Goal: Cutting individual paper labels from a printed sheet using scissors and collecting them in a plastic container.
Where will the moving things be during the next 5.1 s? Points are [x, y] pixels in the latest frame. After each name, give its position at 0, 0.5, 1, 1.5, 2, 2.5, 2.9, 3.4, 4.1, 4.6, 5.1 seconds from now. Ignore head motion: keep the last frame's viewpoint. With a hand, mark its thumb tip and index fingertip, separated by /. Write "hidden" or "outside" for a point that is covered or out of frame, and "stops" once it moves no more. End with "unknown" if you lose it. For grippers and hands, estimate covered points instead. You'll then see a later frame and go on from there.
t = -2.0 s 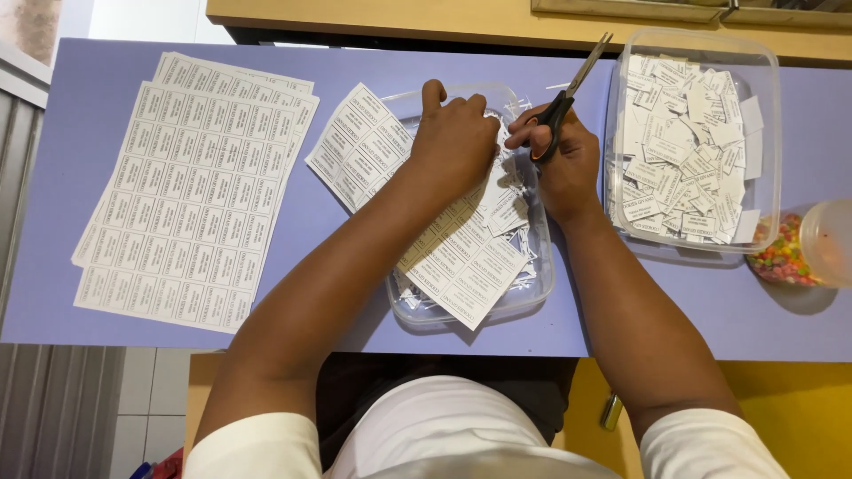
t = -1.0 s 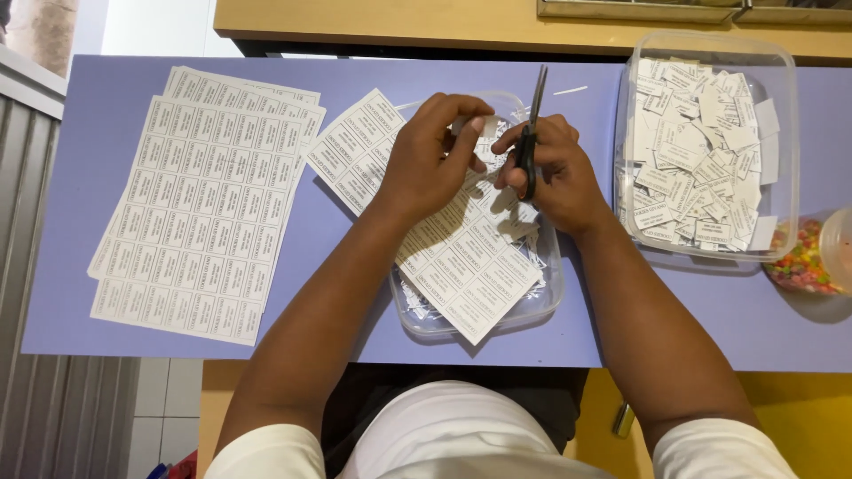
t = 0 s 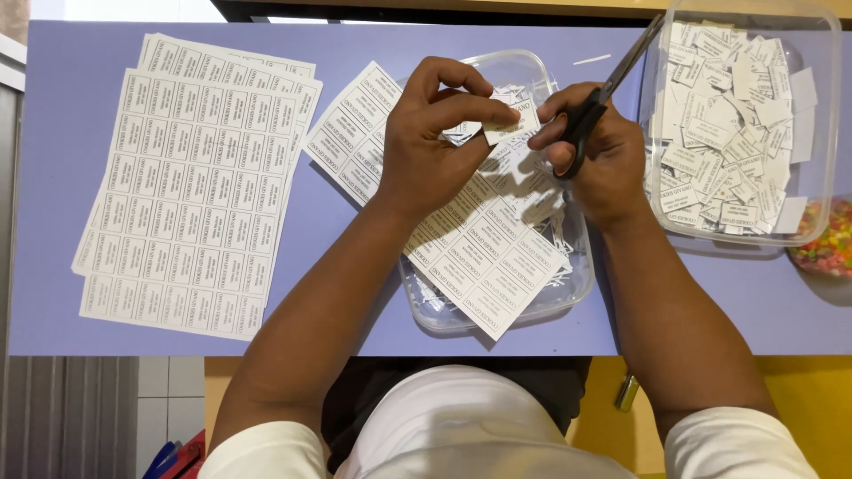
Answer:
black-handled scissors: [598, 98] [607, 99] [596, 101] [519, 151] [519, 160] [522, 161] [521, 159] [521, 156] stops
small printed paper label: [511, 121] [533, 130] [533, 121] [484, 103] [488, 117] stops
left hand: [482, 130]/[512, 116] [507, 111]/[524, 78] [523, 133]/[518, 126] [500, 117]/[463, 133] [504, 130]/[467, 140] [503, 126]/[471, 139] [506, 129]/[477, 142] [506, 130]/[472, 141] [499, 123]/[462, 138] [501, 123]/[465, 132] [506, 126]/[476, 122]
right hand: [553, 148]/[544, 125] [548, 136]/[554, 138] [533, 136]/[543, 135] [511, 211]/[493, 196] [508, 222]/[497, 205] [510, 224]/[497, 203] [510, 222]/[496, 203] [510, 218]/[501, 207] [506, 215]/[507, 202] stops

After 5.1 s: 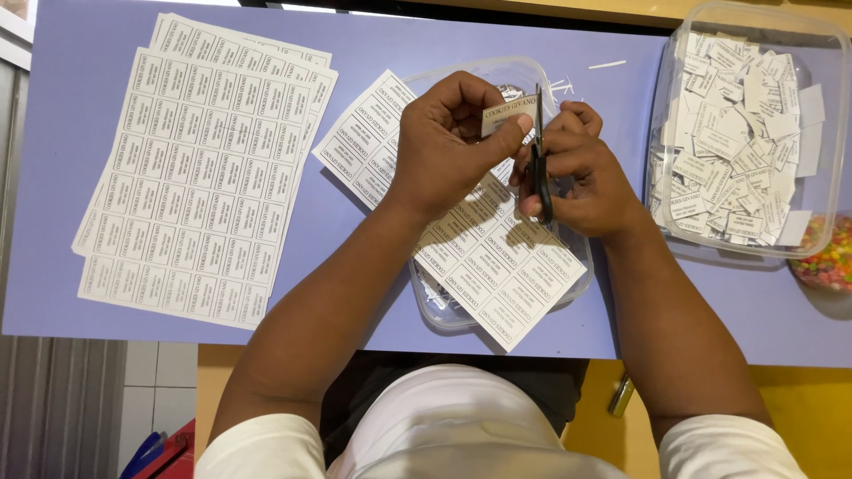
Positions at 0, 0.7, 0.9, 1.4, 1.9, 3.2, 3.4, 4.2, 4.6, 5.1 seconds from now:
black-handled scissors: [539, 152] [541, 146] [538, 152] [543, 148] [548, 142] [655, 78] [604, 81] [617, 201] [618, 214] [624, 219]
small printed paper label: [510, 116] [501, 87] [495, 79] [513, 87] [510, 82] hidden hidden hidden hidden hidden
left hand: [529, 124]/[498, 118] [511, 105]/[511, 103] [513, 102]/[514, 100] [511, 104]/[500, 122] [520, 106]/[505, 116] outside outside [385, 233]/[367, 214] [409, 224]/[389, 185] [424, 191]/[415, 162]
right hand: [518, 214]/[517, 203] [513, 205]/[516, 198] [517, 214]/[515, 206] [522, 210]/[515, 207] [532, 202]/[518, 205] [645, 99]/[576, 129] [560, 114]/[542, 138] [577, 226]/[596, 232] [581, 238]/[594, 248] [590, 242]/[612, 252]

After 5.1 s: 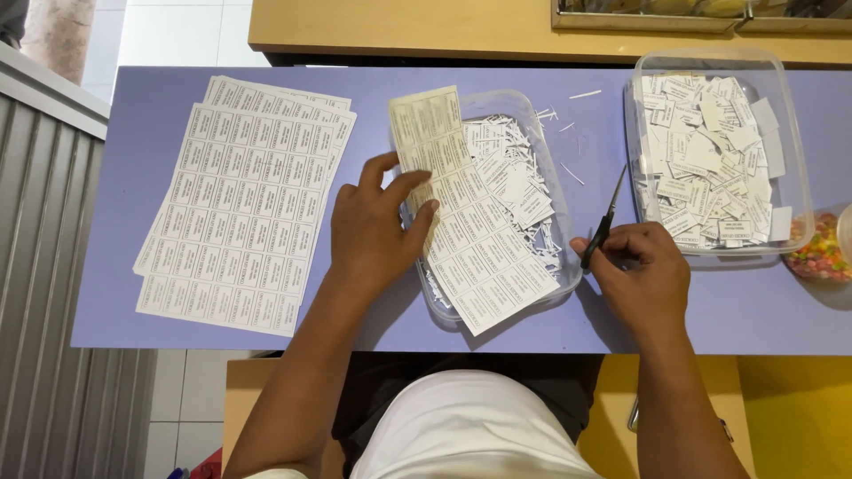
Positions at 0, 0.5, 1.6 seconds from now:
black-handled scissors: [607, 220] [632, 232] [578, 124]
left hand: [430, 202]/[422, 179] [425, 191]/[424, 171] [511, 160]/[514, 147]
right hand: [579, 241]/[600, 250] [596, 256]/[616, 262] [542, 155]/[542, 158]

